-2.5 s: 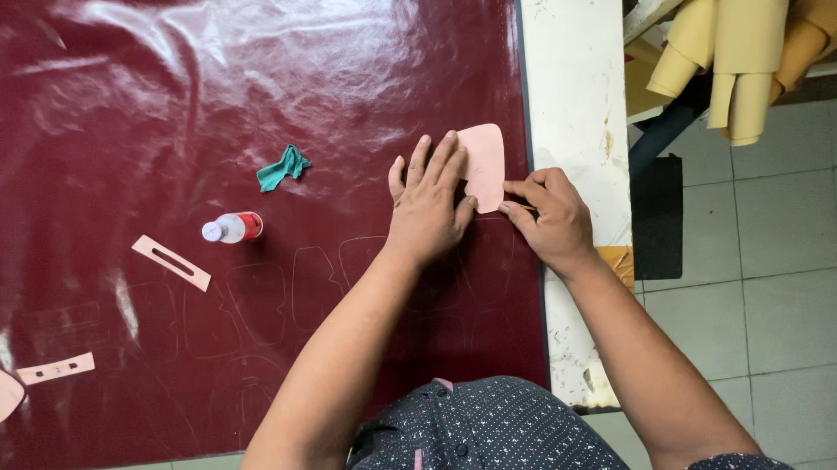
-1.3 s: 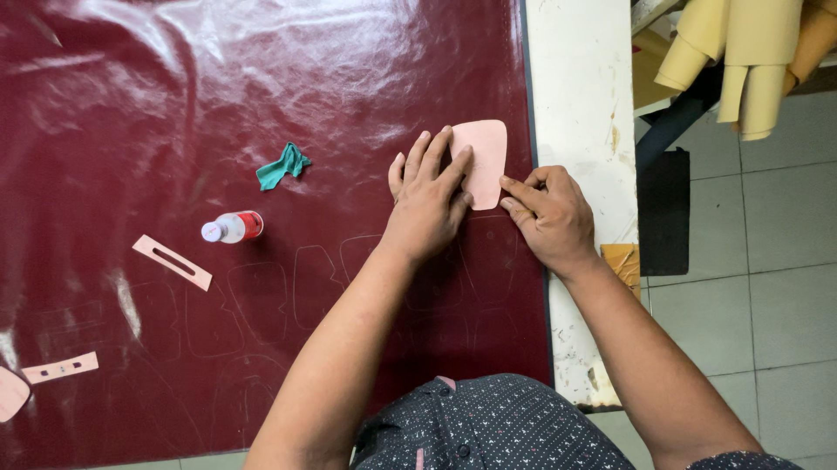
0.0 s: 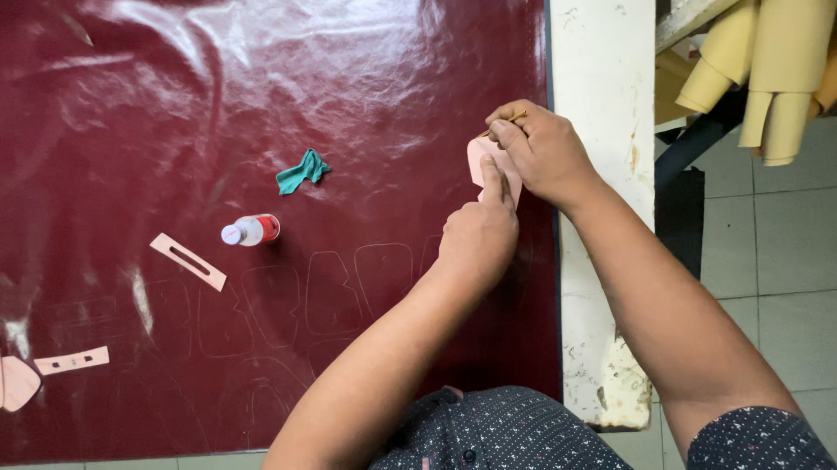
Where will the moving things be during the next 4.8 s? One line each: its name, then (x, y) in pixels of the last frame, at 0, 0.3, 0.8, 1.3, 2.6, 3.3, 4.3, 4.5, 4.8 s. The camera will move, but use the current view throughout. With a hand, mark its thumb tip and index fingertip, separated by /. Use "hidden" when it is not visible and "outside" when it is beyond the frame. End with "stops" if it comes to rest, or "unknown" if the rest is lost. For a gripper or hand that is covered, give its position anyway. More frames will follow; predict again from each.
pink notched paper template: (496, 172) (496, 172) (500, 176) (500, 176) (501, 167) (496, 182) (440, 184) stops
thin gold marking pen: (504, 124) (516, 126) (537, 202) (530, 222) (505, 172) (489, 136) (476, 225) (495, 218) (487, 225)
left hand: (491, 214)/(489, 172) (492, 214)/(493, 173) (488, 211)/(489, 182) (484, 204)/(489, 193) (487, 212)/(484, 147) (481, 208)/(490, 178) (420, 203)/(415, 177) (431, 219)/(429, 179) (442, 225)/(429, 184)
right hand: (499, 123)/(494, 121) (512, 126)/(508, 122) (529, 206)/(529, 200) (521, 227)/(521, 222) (496, 172)/(495, 172) (484, 138)/(484, 139) (469, 229)/(472, 221) (481, 222)/(479, 207) (472, 230)/(471, 209)

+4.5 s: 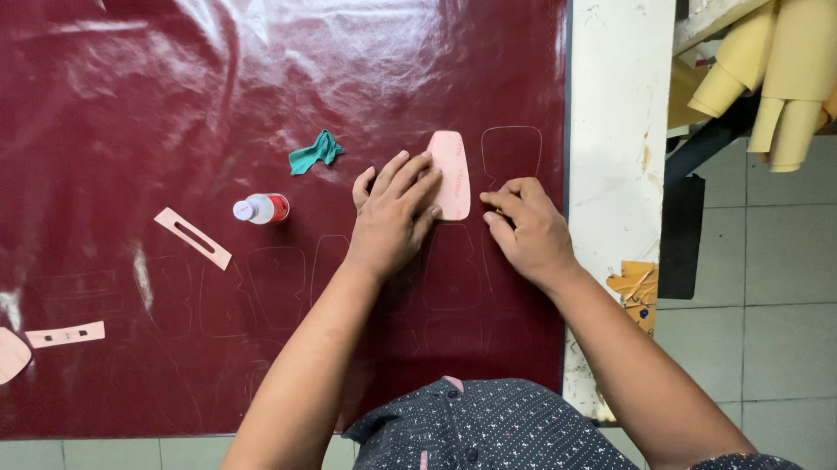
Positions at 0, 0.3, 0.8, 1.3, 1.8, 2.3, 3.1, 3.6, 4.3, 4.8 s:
pink notched paper template: (447, 176) (451, 174) (452, 172) (453, 173) (453, 174) (454, 173) (454, 174) (457, 171) (460, 159) (454, 173)
thin gold marking pen: (501, 213) (493, 219) hidden hidden hidden hidden hidden (498, 212) (435, 186) (457, 149)
left hand: (437, 210)/(437, 170) (448, 217)/(437, 175) (432, 205)/(436, 169) (433, 205)/(437, 170) (434, 207)/(436, 171) (432, 210)/(445, 179) (434, 210)/(446, 180) (452, 214)/(457, 197) (494, 242)/(497, 212) (482, 227)/(474, 189)
right hand: (487, 216)/(486, 201) (478, 224)/(478, 203) (478, 220)/(479, 202) (478, 221)/(482, 200) (479, 222)/(482, 201) (478, 222)/(482, 201) (477, 222)/(480, 199) (491, 215)/(487, 193) (426, 184)/(432, 187) (445, 154)/(450, 158)

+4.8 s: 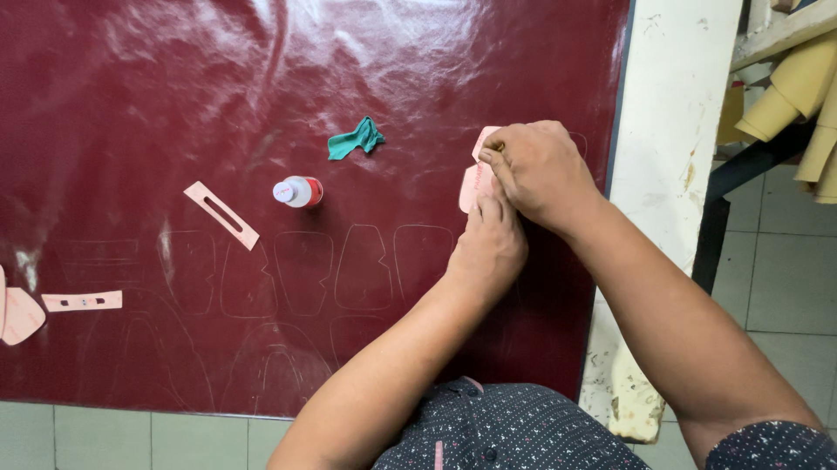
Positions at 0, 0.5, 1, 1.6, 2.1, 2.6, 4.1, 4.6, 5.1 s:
pink notched paper template: (483, 172) (492, 172) (495, 168) (496, 171) (495, 164) (505, 177) (540, 309) (552, 294) (507, 158)
thin gold marking pen: (493, 149) (499, 116) (530, 136) (530, 221) (500, 202) hidden hidden hidden hidden
left hand: (504, 229)/(501, 191) (494, 220)/(498, 182) (502, 203)/(498, 193) (502, 159)/(494, 176) (494, 166)/(494, 189) (455, 316)/(456, 290) (362, 276)/(332, 246) (332, 292)/(305, 260) (334, 308)/(310, 275)
right hand: (481, 153)/(485, 158) (488, 117)/(492, 119) (522, 138)/(528, 134) (516, 223)/(523, 220) (493, 202)/(494, 201) (501, 177)/(525, 125) (559, 287)/(578, 270) (578, 262)/(582, 242) (536, 183)/(546, 175)

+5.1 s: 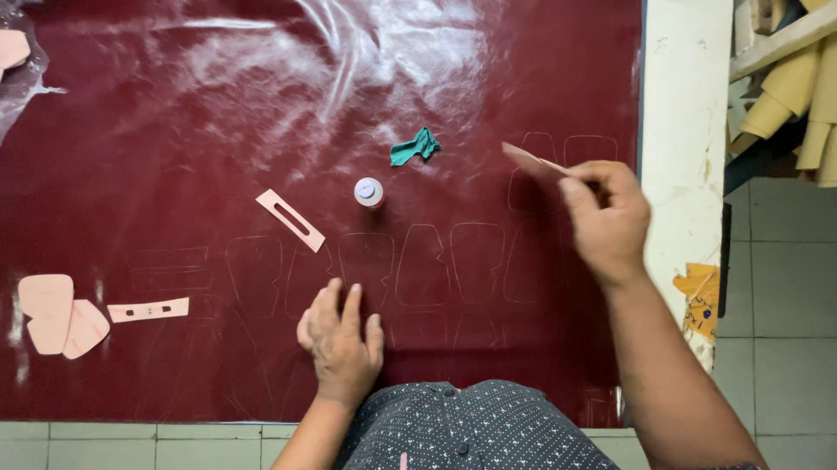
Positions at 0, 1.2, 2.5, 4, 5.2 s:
pink notched paper template: (539, 164) (475, 180) (475, 182) (477, 174) (483, 179)
thin gold marking pen: hidden hidden hidden (473, 181) (526, 149)
left hand: (377, 317)/(354, 286) (463, 211)/(461, 182) (464, 213)/(461, 184) (497, 239)/(471, 197) (467, 209)/(477, 197)
right hand: (568, 185)/(576, 178) (495, 224)/(497, 197) (494, 226)/(496, 197) (469, 187)/(474, 184) (516, 150)/(524, 152)

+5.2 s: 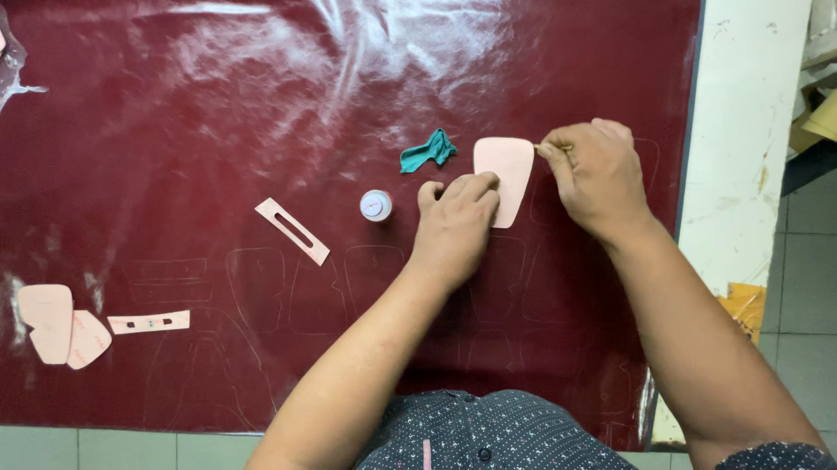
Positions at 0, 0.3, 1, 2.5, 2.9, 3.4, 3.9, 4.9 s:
pink notched paper template: (502, 179) (502, 180) (501, 179) (467, 138) (442, 187) stops
thin gold marking pen: (552, 148) (537, 212) (503, 226) (499, 155) hidden hidden hidden hidden
teal cloth scrap: (428, 151) (428, 151) (428, 151) (366, 130) (354, 136) stops
left hand: (484, 211)/(495, 199) (482, 216)/(489, 210) (482, 211)/(489, 208) (409, 195)/(389, 153) (415, 221)/(423, 187) (419, 221)/(425, 186) (422, 221)/(425, 187) (423, 225)/(433, 192)
right hand: (540, 148)/(549, 150) (529, 214)/(536, 213) (494, 228)/(500, 223) (490, 171)/(500, 157) (464, 236)/(471, 205) (468, 231)/(470, 203) (476, 244)/(470, 222) (475, 245)/(470, 223)

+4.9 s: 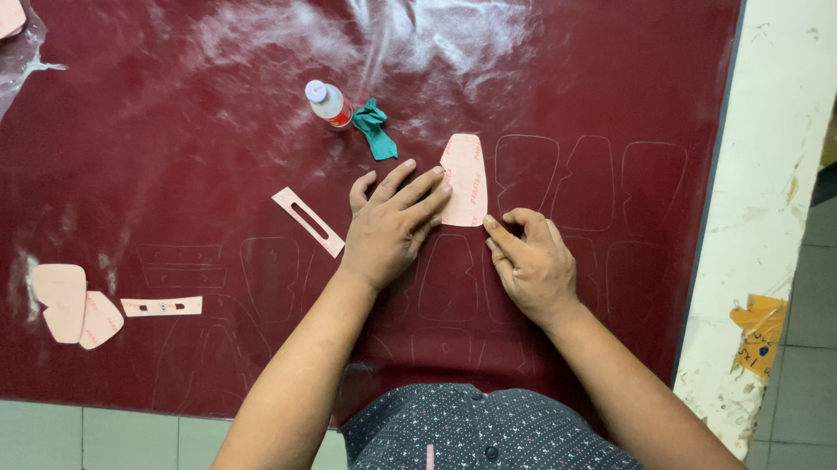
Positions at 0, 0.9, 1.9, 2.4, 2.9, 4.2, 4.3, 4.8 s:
pink notched paper template: (463, 181) (462, 177) (456, 181) (466, 175) (469, 172) (472, 159) (474, 159) (461, 176)
thin gold marking pen: hidden hidden (463, 153) (472, 122) (503, 139) (452, 219) (456, 224) (569, 286)
left hand: (437, 221)/(449, 188) (485, 229)/(473, 193) (488, 227)/(474, 192) (476, 217)/(477, 191) (479, 203)/(480, 192) (481, 153)/(474, 186) (478, 159)/(466, 193) (450, 320)/(451, 295)
right hand: (489, 243)/(485, 221) (493, 161)/(490, 158) (454, 163)/(459, 162) (458, 131)/(465, 130) (497, 142)/(503, 137) (438, 219)/(438, 205) (440, 224)/(445, 217) (560, 291)/(567, 273)

